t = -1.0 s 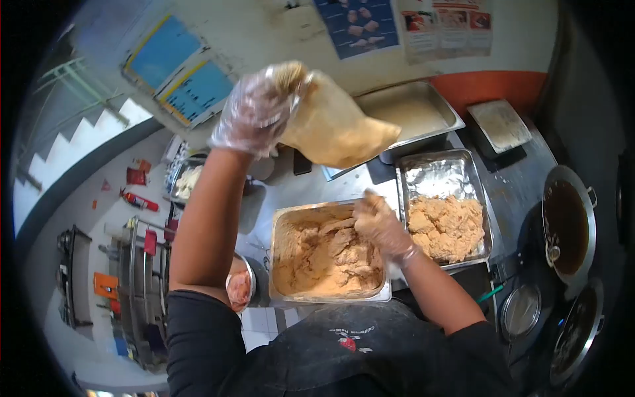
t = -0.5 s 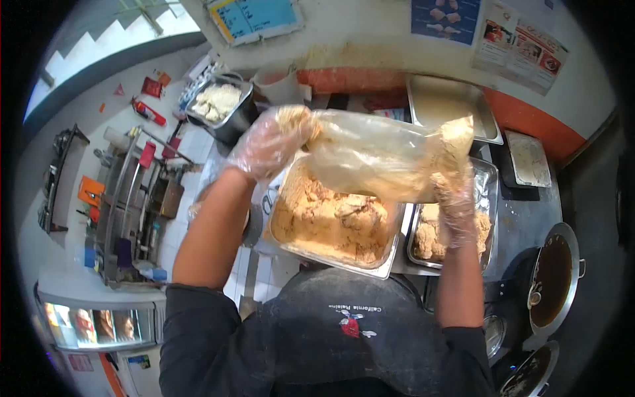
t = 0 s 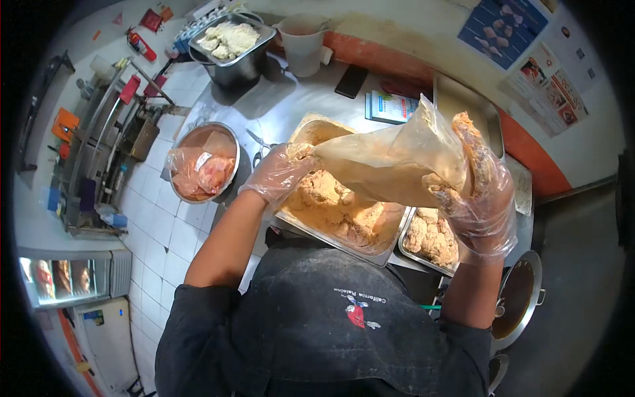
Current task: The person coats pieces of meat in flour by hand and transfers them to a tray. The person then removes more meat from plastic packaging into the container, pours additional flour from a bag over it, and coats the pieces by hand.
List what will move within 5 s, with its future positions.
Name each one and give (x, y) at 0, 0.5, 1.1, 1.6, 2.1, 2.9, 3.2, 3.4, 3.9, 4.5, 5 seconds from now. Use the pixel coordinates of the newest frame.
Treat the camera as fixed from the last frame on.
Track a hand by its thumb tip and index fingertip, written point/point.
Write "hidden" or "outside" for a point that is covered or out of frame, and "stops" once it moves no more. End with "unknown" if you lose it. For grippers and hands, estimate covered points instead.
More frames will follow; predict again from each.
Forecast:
clear plastic flour bag: (392, 161) (340, 141) (371, 148) (391, 150) (385, 157) (376, 160) (366, 158) (367, 158) (389, 152) (384, 149) (370, 148)
left hand: (314, 161)/(309, 158) (287, 142)/(289, 127) (312, 142)/(313, 122) (314, 137)/(310, 124) (315, 141)/(313, 132) (303, 152)/(301, 143) (298, 147)/(297, 140) (298, 146)/(294, 135) (362, 164)/(357, 158) (300, 145)/(299, 135) (289, 146)/(289, 134)
right hand: (422, 181)/(455, 127) (387, 139)/(398, 101) (422, 139)/(428, 127) (473, 149)/(467, 135) (467, 156)/(464, 140) (446, 153)/(446, 143) (443, 162)/(447, 142) (444, 150)/(437, 143) (413, 146)/(421, 131) (465, 143)/(460, 127) (452, 161)/(457, 131)

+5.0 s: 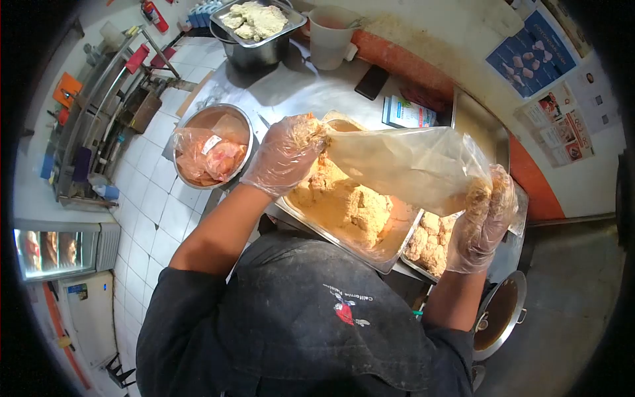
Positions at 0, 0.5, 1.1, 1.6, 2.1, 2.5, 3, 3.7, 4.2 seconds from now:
clear plastic flour bag: (405, 166) (398, 157) (189, 59) (186, 100) hidden hidden hidden hidden hidden
heap of flour-coated meat pieces: (347, 200) (347, 200) (347, 200) (347, 200) (347, 200) (356, 178) (358, 179) (355, 192) (359, 194)
left hand: (316, 146)/(317, 134) (312, 134)/(315, 131) (157, 47)/(164, 48) (173, 103)/(171, 109) (187, 68)/(192, 60) (348, 186)/(342, 163) (362, 182)/(340, 172) (329, 208)/(326, 177) (344, 187)/(338, 161)
right hand: (482, 194)/(488, 166) (480, 180)/(479, 161) (359, 194)/(367, 174) (276, 191)/(296, 187) (352, 207)/(376, 202) (344, 210)/(346, 189) (354, 188)/(374, 174) (328, 228)/(357, 210) (362, 198)/(375, 205)

